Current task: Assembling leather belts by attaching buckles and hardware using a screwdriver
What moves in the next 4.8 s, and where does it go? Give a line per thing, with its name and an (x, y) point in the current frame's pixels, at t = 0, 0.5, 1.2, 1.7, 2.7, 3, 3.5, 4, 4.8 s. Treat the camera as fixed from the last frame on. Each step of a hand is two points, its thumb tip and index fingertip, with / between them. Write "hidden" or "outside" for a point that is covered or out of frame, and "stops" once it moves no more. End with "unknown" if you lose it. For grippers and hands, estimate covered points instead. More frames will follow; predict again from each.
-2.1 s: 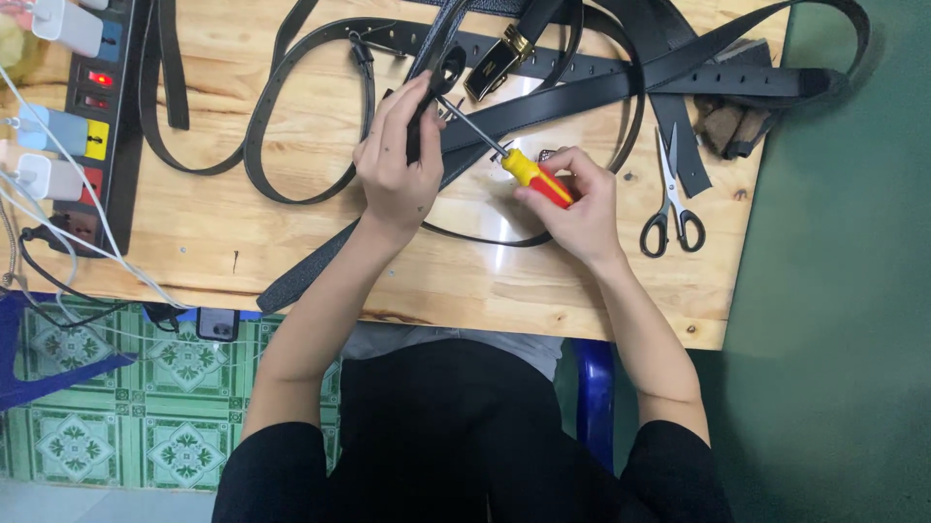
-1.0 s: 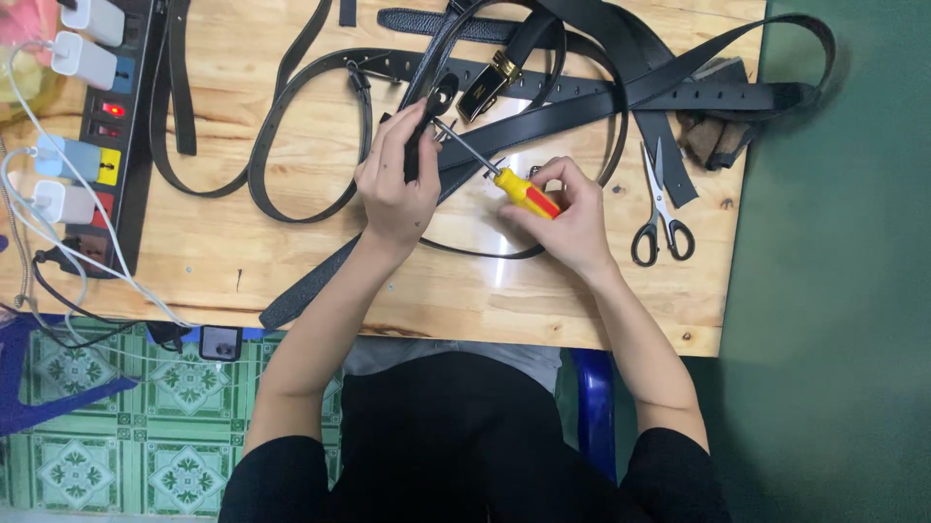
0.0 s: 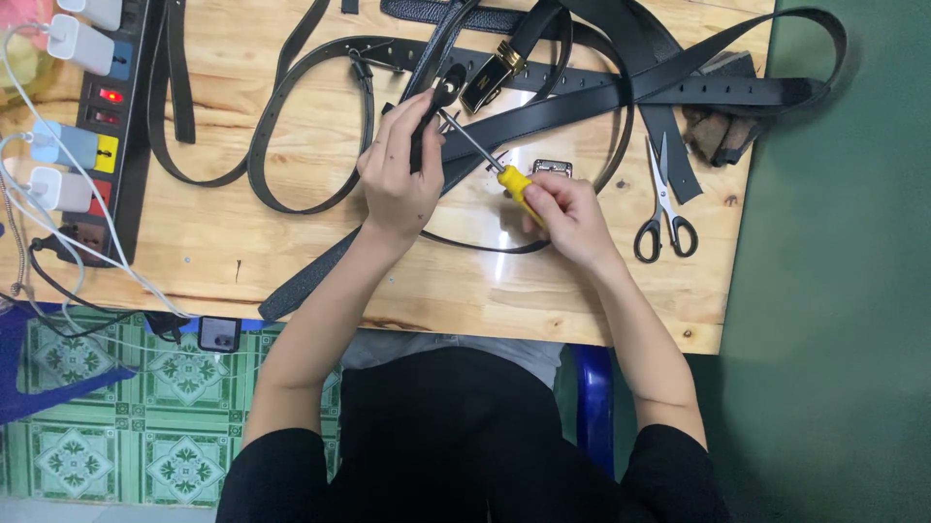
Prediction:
yellow and red screwdriver: (509, 177) (507, 184) (505, 186) (506, 195) (504, 207) (503, 200) (508, 215) (517, 208) (642, 140)
black leather belt with folded end: (435, 108) (439, 110) (441, 116) (440, 121) (450, 129) (445, 124) (458, 130) (427, 107) (507, 164)
left hand: (430, 119)/(427, 101) (433, 120)/(430, 102) (434, 121)/(436, 104) (438, 124)/(437, 108) (435, 130)/(442, 118) (446, 133)/(443, 117) (448, 138)/(452, 118) (430, 122)/(416, 106) (505, 175)/(504, 159)
right hand: (525, 185)/(521, 210) (518, 196)/(506, 189) (495, 207)/(508, 187) (501, 222)/(507, 193) (513, 205)/(487, 207) (500, 211)/(487, 200) (516, 214)/(488, 219) (530, 204)/(496, 215) (633, 154)/(652, 136)

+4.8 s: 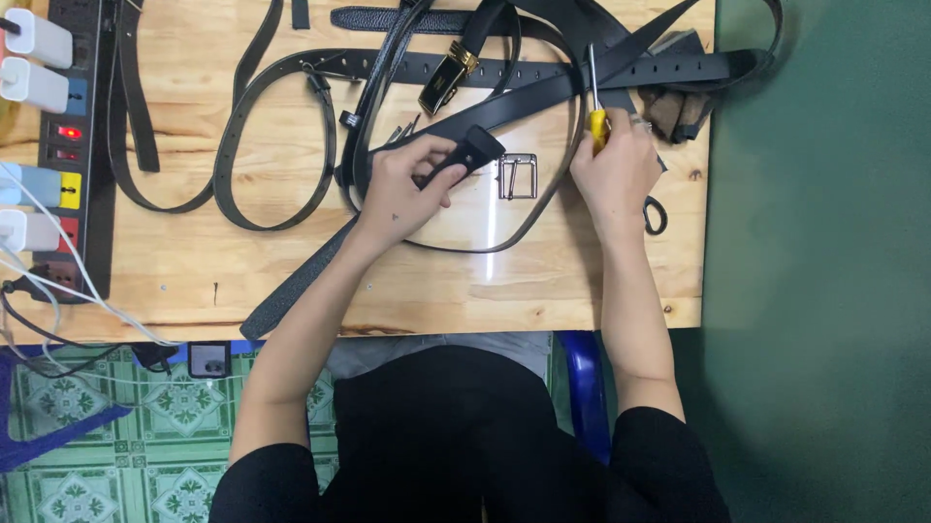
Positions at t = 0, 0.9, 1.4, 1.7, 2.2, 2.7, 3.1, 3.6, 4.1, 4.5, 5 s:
black leather belt with folded end: (463, 157) (418, 121) (423, 126) (431, 139) (436, 141) (461, 172) (465, 167) (466, 161) (468, 166) (468, 163) (448, 158)
small black leather keeper loop: (484, 144) (430, 94) (435, 98) (448, 121) (441, 147) (483, 162) (485, 159) (483, 153) (486, 161) (484, 158) (463, 154)
left hand: (462, 168)/(459, 153) (418, 124)/(430, 109) (424, 128)/(412, 56) (433, 143)/(437, 100) (442, 156)/(437, 125) (466, 190)/(475, 149) (467, 180)/(468, 166) (469, 175)/(468, 169) (470, 177)/(471, 168) (468, 172)/(466, 144) (447, 161)/(458, 138)
right hand: (590, 137)/(606, 117) (357, 517)/outside (328, 505)/(285, 521) (352, 522)/outside (445, 208)/(449, 182) (474, 185)/(478, 164) (481, 177)/(483, 162) (496, 159)/(493, 147) (506, 163)/(505, 147) (523, 142)/(517, 134) (508, 192)/(523, 151)

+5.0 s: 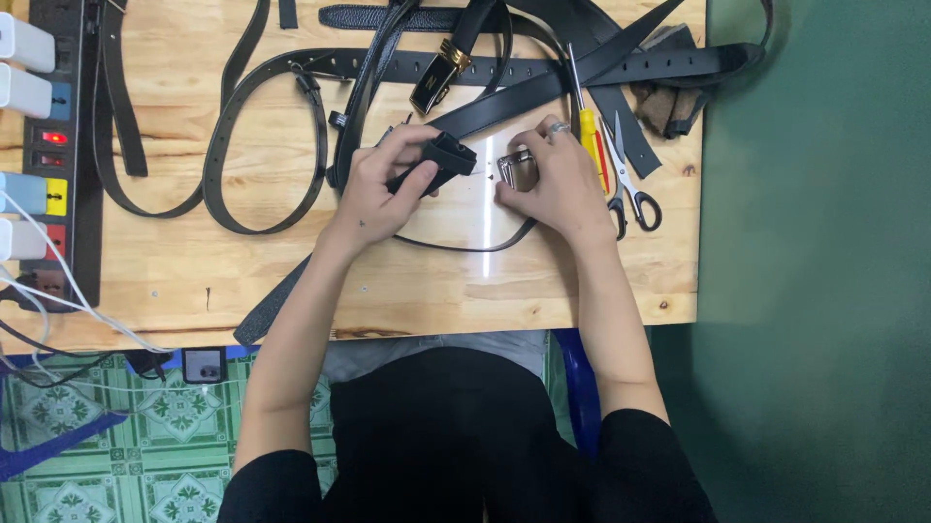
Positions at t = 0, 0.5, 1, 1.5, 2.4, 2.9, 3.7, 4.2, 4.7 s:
black leather belt with folded end: (438, 160) (436, 169) (440, 172) (442, 170) (451, 184) (455, 189) (449, 175) stops
silver pin buckle: (518, 170) (529, 143) (524, 135) (516, 141) (526, 142) (507, 149) (517, 136) (522, 139) (520, 146)
small black leather keeper loop: (452, 155) (449, 166) (453, 169) (454, 168) (464, 182) (468, 188) (463, 171) stops
left hand: (437, 162)/(448, 139) (429, 167)/(447, 150) (430, 170)/(444, 149) (433, 170)/(447, 149) (442, 184)/(458, 164) (447, 190)/(462, 172) (442, 167)/(452, 164) (443, 164)/(444, 185) (444, 166)/(444, 186)
right hand: (499, 192)/(514, 151) (515, 168)/(522, 114) (507, 160)/(528, 99) (518, 157)/(511, 110) (510, 157)/(531, 109) (493, 167)/(510, 125) (513, 166)/(513, 139) (509, 173)/(522, 151) (510, 179)/(519, 163)

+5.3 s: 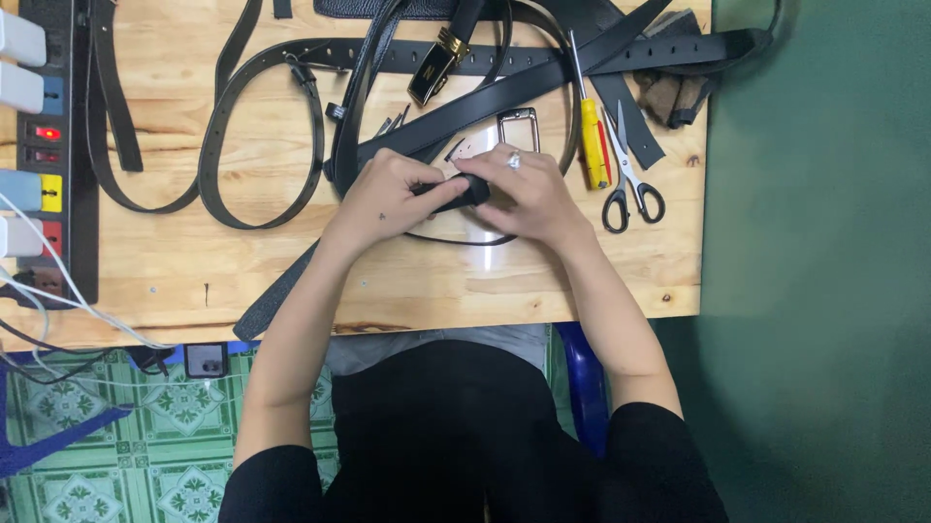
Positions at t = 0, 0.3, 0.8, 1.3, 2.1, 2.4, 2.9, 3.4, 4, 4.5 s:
yellow and red screwdriver: (589, 112) (589, 112) (591, 106) (606, 80) (481, 142) (478, 146) (481, 145) (482, 141) (478, 155) (471, 147)
black leather belt with folded end: (455, 190) (455, 176) (419, 126) (398, 116) (378, 110) (374, 108) (375, 107) (378, 104) (387, 106) (374, 104)
small black leather keeper loop: (477, 189) (499, 148) (547, 139) stops
left hand: (461, 180)/(439, 209) (465, 187)/(445, 193) (424, 131)/(422, 123) (398, 121)/(407, 118) (387, 111)/(383, 88) (383, 111)/(369, 83) (386, 109)/(374, 83) (385, 110)/(375, 82) (386, 111)/(381, 82) (371, 109)/(373, 88)
right hand: (462, 198)/(457, 164) (489, 160)/(490, 127) (595, 131)/(592, 93) (591, 97)/(616, 63) (483, 156)/(494, 142) (482, 160)/(488, 144) (485, 157)/(489, 143) (489, 151)/(492, 139) (497, 169)/(484, 150) (482, 163)/(478, 135)

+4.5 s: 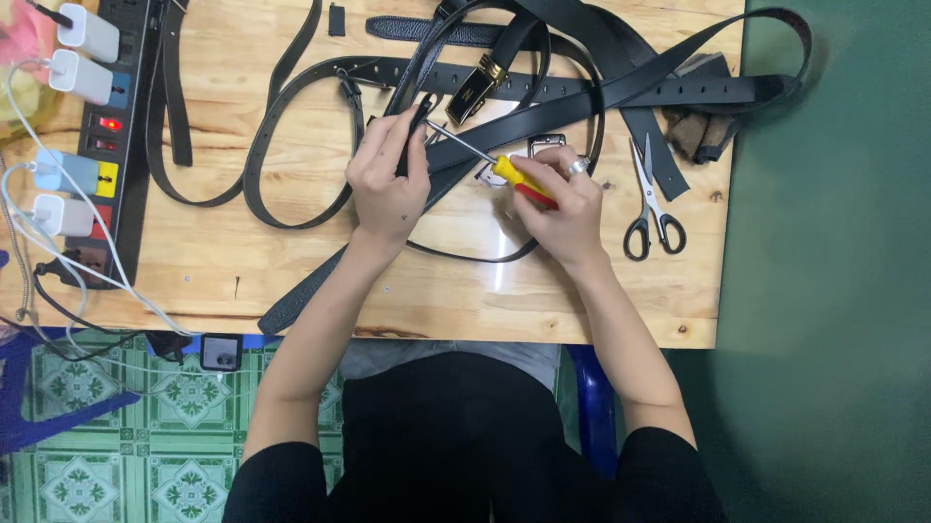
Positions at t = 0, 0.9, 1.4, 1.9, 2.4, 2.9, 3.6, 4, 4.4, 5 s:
yellow and red screwdriver: (503, 167) (505, 186) (498, 178) (511, 170) (514, 176) (526, 183) (530, 194) stops
black leather belt with folded end: (417, 121) (431, 117) (424, 113) (431, 117) (446, 118) (460, 135) (471, 157) (472, 158) (480, 163) (476, 150)
left hand: (414, 125)/(418, 106) (417, 123)/(424, 119) (410, 125)/(414, 129) (415, 126)/(421, 130) (429, 128)/(434, 128) (451, 142)/(453, 136) (471, 174)/(468, 156) (473, 179)/(471, 156) (480, 182)/(479, 161) (463, 160)/(469, 159)
right hand: (512, 183)/(511, 156) (526, 195)/(498, 184) (508, 199)/(502, 164) (515, 181)/(525, 148) (506, 186)/(521, 167) (514, 176)/(510, 177) (514, 183)/(519, 185) (511, 179)/(506, 178) (519, 177)/(511, 167) (512, 184)/(516, 184)

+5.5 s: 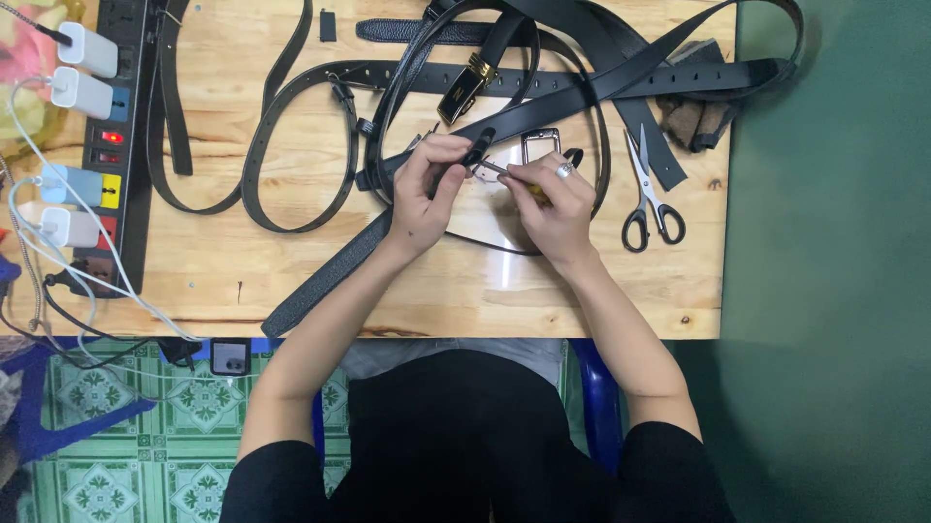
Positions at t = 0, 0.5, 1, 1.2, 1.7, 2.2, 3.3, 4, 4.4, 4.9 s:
left hand: (458, 162)/(463, 156) (453, 163)/(455, 154) (458, 160)/(459, 150) (460, 160)/(459, 148) (465, 160)/(459, 149) (475, 168)/(469, 154) (471, 170)/(468, 155) (472, 170)/(469, 157) (475, 173)/(471, 159) (479, 176)/(474, 162)

